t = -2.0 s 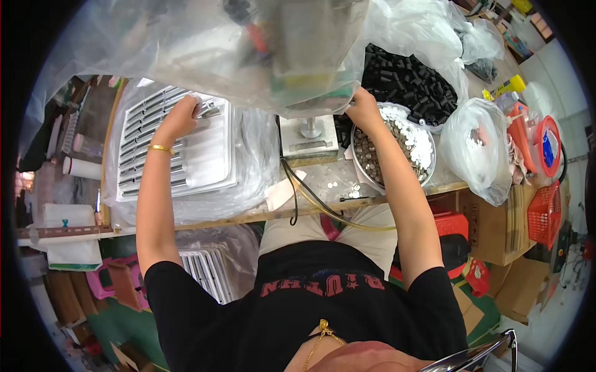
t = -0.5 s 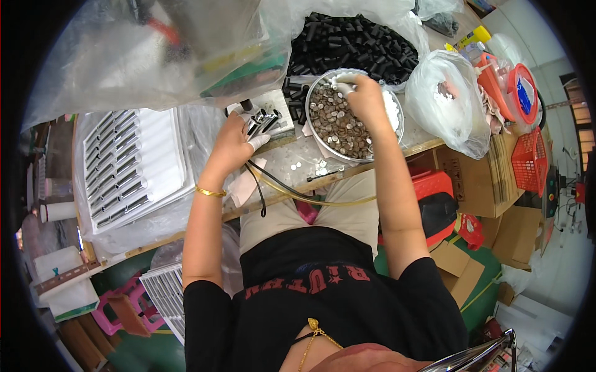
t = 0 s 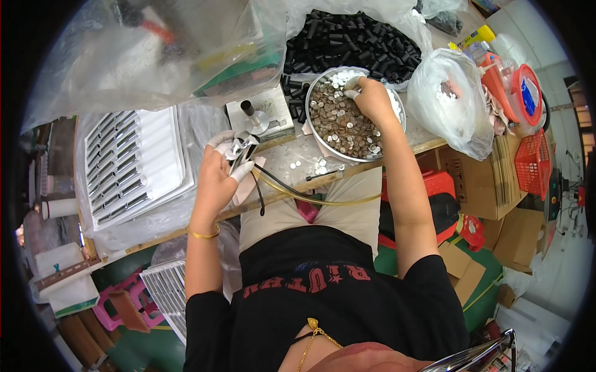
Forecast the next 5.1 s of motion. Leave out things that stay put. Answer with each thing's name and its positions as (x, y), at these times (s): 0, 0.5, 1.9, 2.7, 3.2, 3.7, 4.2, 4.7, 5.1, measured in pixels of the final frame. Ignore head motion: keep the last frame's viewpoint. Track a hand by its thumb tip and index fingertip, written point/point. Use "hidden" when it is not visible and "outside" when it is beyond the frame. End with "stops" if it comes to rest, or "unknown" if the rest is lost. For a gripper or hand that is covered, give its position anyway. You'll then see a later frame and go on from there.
chrome metal tube: (246, 152) (259, 160) (240, 156) (234, 154) (244, 135) (303, 80) (268, 104) (256, 100) (257, 92)
chrome metal tube: (237, 147) (249, 157) (231, 164) (225, 162) (233, 147) (263, 132) (268, 133) (269, 125) (247, 113)
chrome metal tube: (230, 154) (242, 165) (223, 174) (219, 171) (224, 158) (258, 140) (261, 142) hidden hidden
left hand: (253, 164)/(243, 139) (261, 173)/(254, 153) (250, 168)/(251, 160) (246, 160)/(248, 152) (250, 148)/(255, 143) (255, 139)/(250, 131) (262, 141)/(256, 125) (256, 131)/(251, 121) (267, 109)/(257, 100)
right hand: (347, 94)/(349, 90) (346, 97)/(347, 91) (261, 111)/(260, 103) (264, 111)/(253, 101) (259, 161)/(259, 138) (280, 98)/(286, 86) (260, 117)/(262, 101) (272, 115)/(273, 96) (309, 67)/(303, 61)

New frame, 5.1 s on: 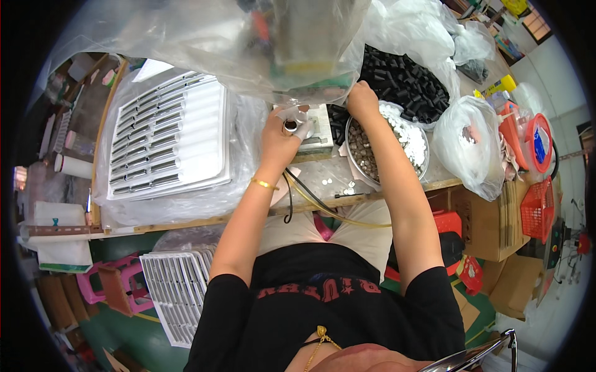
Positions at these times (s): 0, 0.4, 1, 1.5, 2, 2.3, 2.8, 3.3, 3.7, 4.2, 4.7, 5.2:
chrome metal tube: (304, 108) (296, 130) (257, 181) (246, 196) stops
chrome metal tube: (291, 126) (287, 141) (256, 190) (241, 186) (287, 153) (273, 146) (268, 153) (295, 147) (350, 119) (354, 119) (329, 106) (345, 107)
chrome metal tube: hidden hidden (254, 196) (240, 198) (284, 166) (274, 158) (265, 162) (283, 162) (271, 134) (295, 118) (263, 151) (302, 142)
black plastic sleeve: hidden (348, 107) (305, 113) (302, 121) stops
left hand: (310, 126)/(301, 115) (311, 129)/(297, 119) (248, 195)/(247, 192) (254, 186)/(247, 175) (291, 159)/(287, 153) (295, 155)/(289, 149) (287, 158)/(287, 151) (307, 169)/(301, 141) (290, 132)/(281, 120) (310, 116)/(295, 104) (284, 143)/(278, 134) (311, 146)/(309, 135)
right hand: (348, 95)/(344, 89) (337, 114)/(336, 101) (294, 124)/(297, 109) (383, 114)/(382, 109) (382, 118)/(379, 115) (317, 122)/(312, 111) (322, 130)/(308, 115) (302, 170)/(302, 155) (336, 128)/(335, 118) (343, 122)/(342, 117) (316, 115)/(318, 103) (328, 115)/(330, 109)

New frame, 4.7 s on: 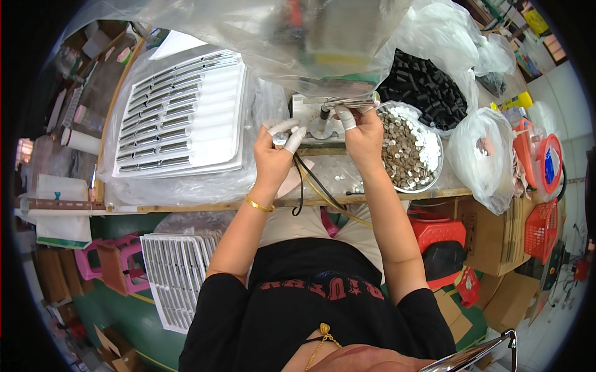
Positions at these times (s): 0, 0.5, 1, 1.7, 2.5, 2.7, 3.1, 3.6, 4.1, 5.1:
chrome metal tube: (352, 101) (369, 105) (371, 113) (354, 115) (327, 112) (323, 115) (329, 108) (338, 102) (252, 163) (241, 174)
chrome metal tube: (280, 139) (320, 135) (328, 141) (332, 142) (306, 149) (303, 149) (318, 132) (328, 110) (255, 186) (343, 156)
left hand: (302, 133)/(297, 124) (329, 140)/(328, 128) (329, 149)/(328, 135) (333, 152)/(309, 151) (318, 154)/(317, 142) (317, 156)/(316, 144) (330, 140)/(329, 125) (338, 123)/(329, 108) (250, 189)/(248, 187) (357, 164)/(351, 143)
right hand: (338, 108)/(341, 97) (351, 110)/(353, 104) (355, 117)/(360, 104) (343, 124)/(347, 112) (324, 121)/(333, 110) (327, 131)/(332, 113) (330, 128)/(334, 106) (329, 124)/(328, 104) (312, 128)/(324, 114) (357, 96)/(352, 92)

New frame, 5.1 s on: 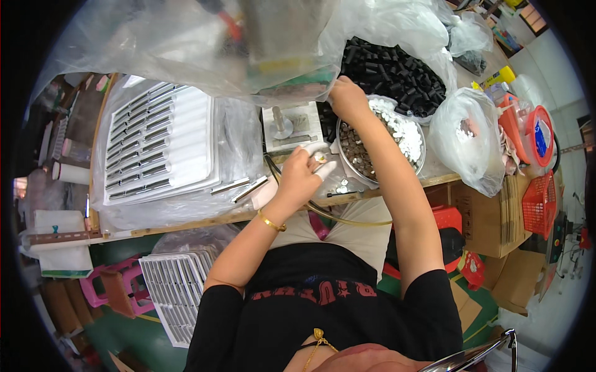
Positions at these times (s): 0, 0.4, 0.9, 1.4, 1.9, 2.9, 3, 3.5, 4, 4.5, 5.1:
chrome metal tube: (318, 159) (267, 133) (282, 137) (260, 148) (265, 146) (252, 139) (251, 139) (238, 140) (239, 139) (246, 132) (260, 121)
black plastic sleeve: hidden (339, 98) (285, 112) (284, 121) stops
left hand: (333, 165)/(324, 145) (281, 136)/(265, 122) (297, 141)/(281, 134) (275, 159)/(258, 144) (279, 150)/(265, 133) (251, 129)/(252, 116) (250, 129)/(250, 116) (229, 130)/(236, 121) (240, 132)/(232, 118) (253, 129)/(241, 115) (275, 126)/(264, 111)
right hand: (328, 95)/(323, 92) (332, 106)/(330, 94) (289, 124)/(289, 110) (378, 115)/(379, 111) (373, 121)/(374, 115) (293, 110)/(291, 106) (292, 109)/(290, 105) (304, 124)/(306, 112) (293, 117)/(294, 105) (289, 136)/(296, 122) (287, 150)/(291, 136)

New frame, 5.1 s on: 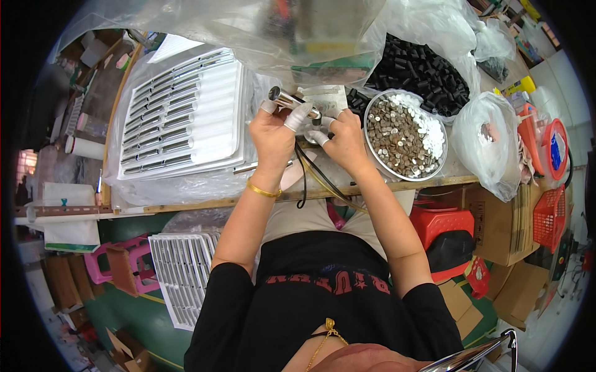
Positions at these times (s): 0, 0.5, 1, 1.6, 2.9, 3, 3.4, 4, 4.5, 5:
chrome metal tube: (293, 102) (319, 102) (319, 98) (318, 99) (294, 129) (297, 136) (326, 132) (310, 132) stops
black plastic sleeve: hidden hidden hidden hidden hidden (366, 91) (345, 97) (321, 108) stops
left hand: (308, 109)/(298, 92) (325, 112)/(319, 100) (325, 101)/(319, 95) (327, 104)/(322, 93) (311, 125)/(298, 118) (318, 139)/(303, 127) (336, 134)/(321, 121) (321, 133)/(303, 131) stops
right hand: (314, 135)/(320, 122) (322, 127)/(328, 112) (374, 112)/(380, 100) (374, 113)/(376, 105) (369, 87)/(363, 81) (367, 99)/(364, 89) (342, 109)/(342, 90) (376, 112)/(379, 100) (414, 115)/(412, 110) (407, 125)/(408, 118)

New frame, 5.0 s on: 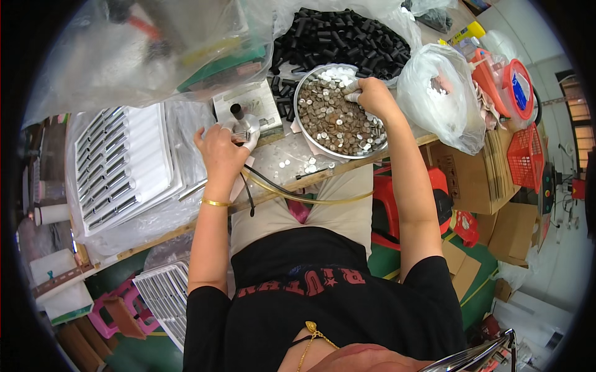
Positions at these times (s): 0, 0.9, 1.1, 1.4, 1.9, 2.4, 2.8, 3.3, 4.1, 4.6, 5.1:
chrome metal tube: (239, 138) (183, 195) stops
chrome metal tube: (124, 204) (124, 204) (124, 204) (124, 204) (128, 204) (167, 150) (199, 114) (220, 106) (237, 117) (230, 103) (237, 105)
left hand: (255, 134)/(237, 137) (200, 182)/(182, 170) (163, 183)/(146, 176) (129, 197)/(124, 182) (136, 205)/(132, 195) (179, 147)/(165, 131) (204, 116)/(184, 107) (235, 108)/(220, 97) (245, 124)/(239, 110) (242, 109)/(236, 95) (249, 112)/(243, 95)
right hand: (350, 98)/(350, 90) (253, 102)/(254, 96) (248, 105)/(247, 100) (259, 96)/(259, 93) (256, 106)/(253, 92) (248, 112)/(247, 99) (251, 112)/(249, 96) (258, 122)/(256, 102) (264, 125)/(270, 103) (308, 78)/(307, 72) (300, 78)/(300, 78)

